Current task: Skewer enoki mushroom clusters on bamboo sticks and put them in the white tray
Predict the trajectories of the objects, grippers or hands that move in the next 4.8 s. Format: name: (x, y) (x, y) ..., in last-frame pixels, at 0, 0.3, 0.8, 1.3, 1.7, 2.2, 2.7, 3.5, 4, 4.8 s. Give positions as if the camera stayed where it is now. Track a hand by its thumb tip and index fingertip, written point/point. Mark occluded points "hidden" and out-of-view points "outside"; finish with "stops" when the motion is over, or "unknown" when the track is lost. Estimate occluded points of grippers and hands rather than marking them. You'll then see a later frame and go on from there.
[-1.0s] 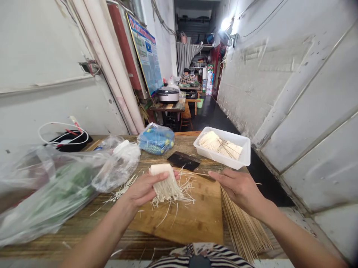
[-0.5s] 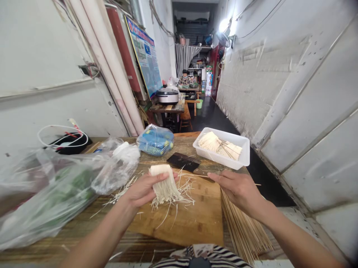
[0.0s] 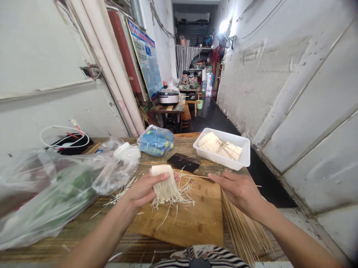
enoki mushroom cluster: (164, 183) (165, 183) (168, 183) (172, 183) (172, 180) (176, 181) (178, 184) (181, 179) stops
left hand: (171, 176)/(172, 172) (171, 176)/(172, 172) (174, 176)/(174, 172) (178, 175)/(181, 173) (176, 171)/(180, 167) (182, 173)/(185, 171) (185, 177)/(189, 175) (181, 174)/(187, 174) (183, 175)/(190, 176) (179, 174)/(185, 180)

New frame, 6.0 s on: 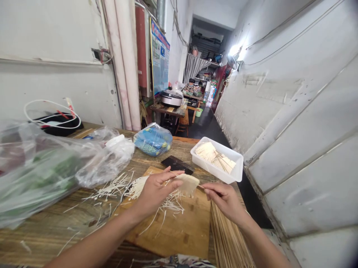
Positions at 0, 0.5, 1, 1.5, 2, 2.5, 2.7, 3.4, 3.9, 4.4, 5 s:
enoki mushroom cluster: (187, 185) (177, 188) (206, 150) stops
bamboo skewer: (210, 191) (205, 187) (223, 156) (224, 160) hidden hidden hidden hidden hidden hidden hidden
enoki mushroom cluster: (138, 187) (138, 187) (138, 187) (138, 187) (138, 187) (151, 182) (152, 182) (147, 179) (142, 167) (134, 165) (161, 187)
bamboo skewer: hidden hidden hidden hidden hidden hidden hidden (229, 205) (220, 213) (213, 205) (213, 193)
left hand: (182, 181)/(184, 173) (179, 175)/(179, 178) (155, 182)/(148, 169) (139, 185)/(137, 178) (129, 196)/(131, 187) (159, 187)/(161, 175) (157, 185)/(160, 177) (153, 180)/(161, 176) (150, 164)/(151, 165) (138, 155)/(143, 154) (167, 174)/(170, 171)
right hand: (206, 190)/(200, 188) (207, 188)/(200, 186) (225, 158)/(220, 156) (226, 160)/(225, 160) (229, 217)/(229, 222) (230, 214)/(231, 222) (228, 214)/(230, 221) (230, 216)/(231, 218) (218, 223)/(217, 224) (214, 210)/(207, 204) (217, 197)/(205, 188)

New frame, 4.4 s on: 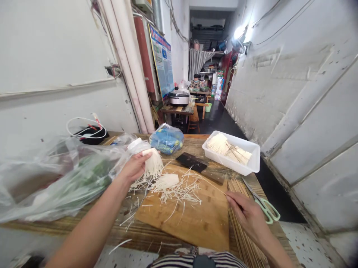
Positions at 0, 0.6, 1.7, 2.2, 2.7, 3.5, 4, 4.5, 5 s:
enoki mushroom cluster: (152, 163) (177, 180) (179, 182) stops
bamboo skewer: (228, 195) (227, 183) (229, 186) (230, 185) stops
left hand: (154, 154)/(158, 152) (180, 168)/(183, 165) (185, 170)/(186, 170) (187, 170)/(187, 170) stops
right hand: (230, 200)/(223, 195) (231, 187)/(217, 179) (234, 189)/(220, 181) (235, 190)/(222, 181) stops

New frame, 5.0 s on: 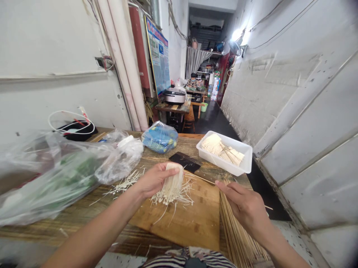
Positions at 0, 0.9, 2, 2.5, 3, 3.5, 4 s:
enoki mushroom cluster: (173, 182) (174, 183) (179, 183) (181, 182) (186, 187) (191, 189) (191, 188)
bamboo skewer: (224, 188) (224, 188) (218, 181) (218, 185) (218, 186) (216, 188) (214, 196)
left hand: (181, 170)/(182, 172) (183, 172)/(182, 173) (188, 172)/(189, 169) (183, 173)/(187, 170) (190, 182)/(195, 179) (196, 188)/(202, 183) (185, 190)/(195, 184)
right hand: (228, 191)/(217, 184) (227, 192)/(216, 183) (220, 183)/(209, 179) (218, 186)/(207, 181) (215, 189)/(204, 184) (207, 187)/(200, 187) (209, 197)/(200, 190)

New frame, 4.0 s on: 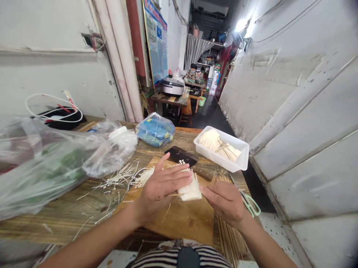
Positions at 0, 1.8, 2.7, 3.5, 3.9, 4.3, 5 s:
enoki mushroom cluster: (189, 186) (178, 257) (179, 257) (182, 260) (179, 230) (180, 224) (198, 193)
bamboo skewer: (213, 195) (210, 250) (208, 248) (211, 250) (211, 228) (210, 221) (222, 204)
enoki mushroom cluster: (145, 176) (145, 176) (145, 176) (145, 176) (145, 176) (145, 176) (158, 175)
left hand: (183, 188)/(194, 183) (173, 256)/(189, 239) (176, 258)/(192, 240) (179, 259)/(194, 246) (181, 246)/(188, 210) (183, 226)/(190, 214) (162, 172)/(163, 167)
right hand: (207, 196)/(198, 189) (220, 252)/(200, 238) (220, 249)/(200, 238) (220, 254)/(203, 246) (214, 237)/(198, 223) (209, 228)/(195, 220) (217, 206)/(211, 200)

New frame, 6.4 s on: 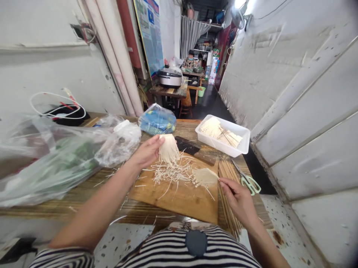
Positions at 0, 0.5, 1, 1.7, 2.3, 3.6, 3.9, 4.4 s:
enoki mushroom cluster: (205, 176) (203, 176) (196, 169) (198, 173) (199, 173) (207, 173) stops
bamboo skewer: (227, 185) (224, 183) (219, 174) (220, 175) (222, 176) (228, 182) stops
enoki mushroom cluster: (168, 148) (172, 161) (174, 168) (179, 169) (178, 168) (181, 178) stops
left hand: (166, 139)/(169, 138) (172, 155)/(171, 155) (174, 154)/(179, 156) (182, 162)/(186, 162) (182, 160)/(184, 161) (183, 184)/(187, 173) (184, 186)/(188, 175) (183, 185)/(185, 181)
right hand: (223, 184)/(217, 180) (220, 183)/(216, 179) (214, 173)/(209, 170) (215, 175)/(208, 173) (217, 174)/(209, 173) (223, 178)/(217, 175) stops

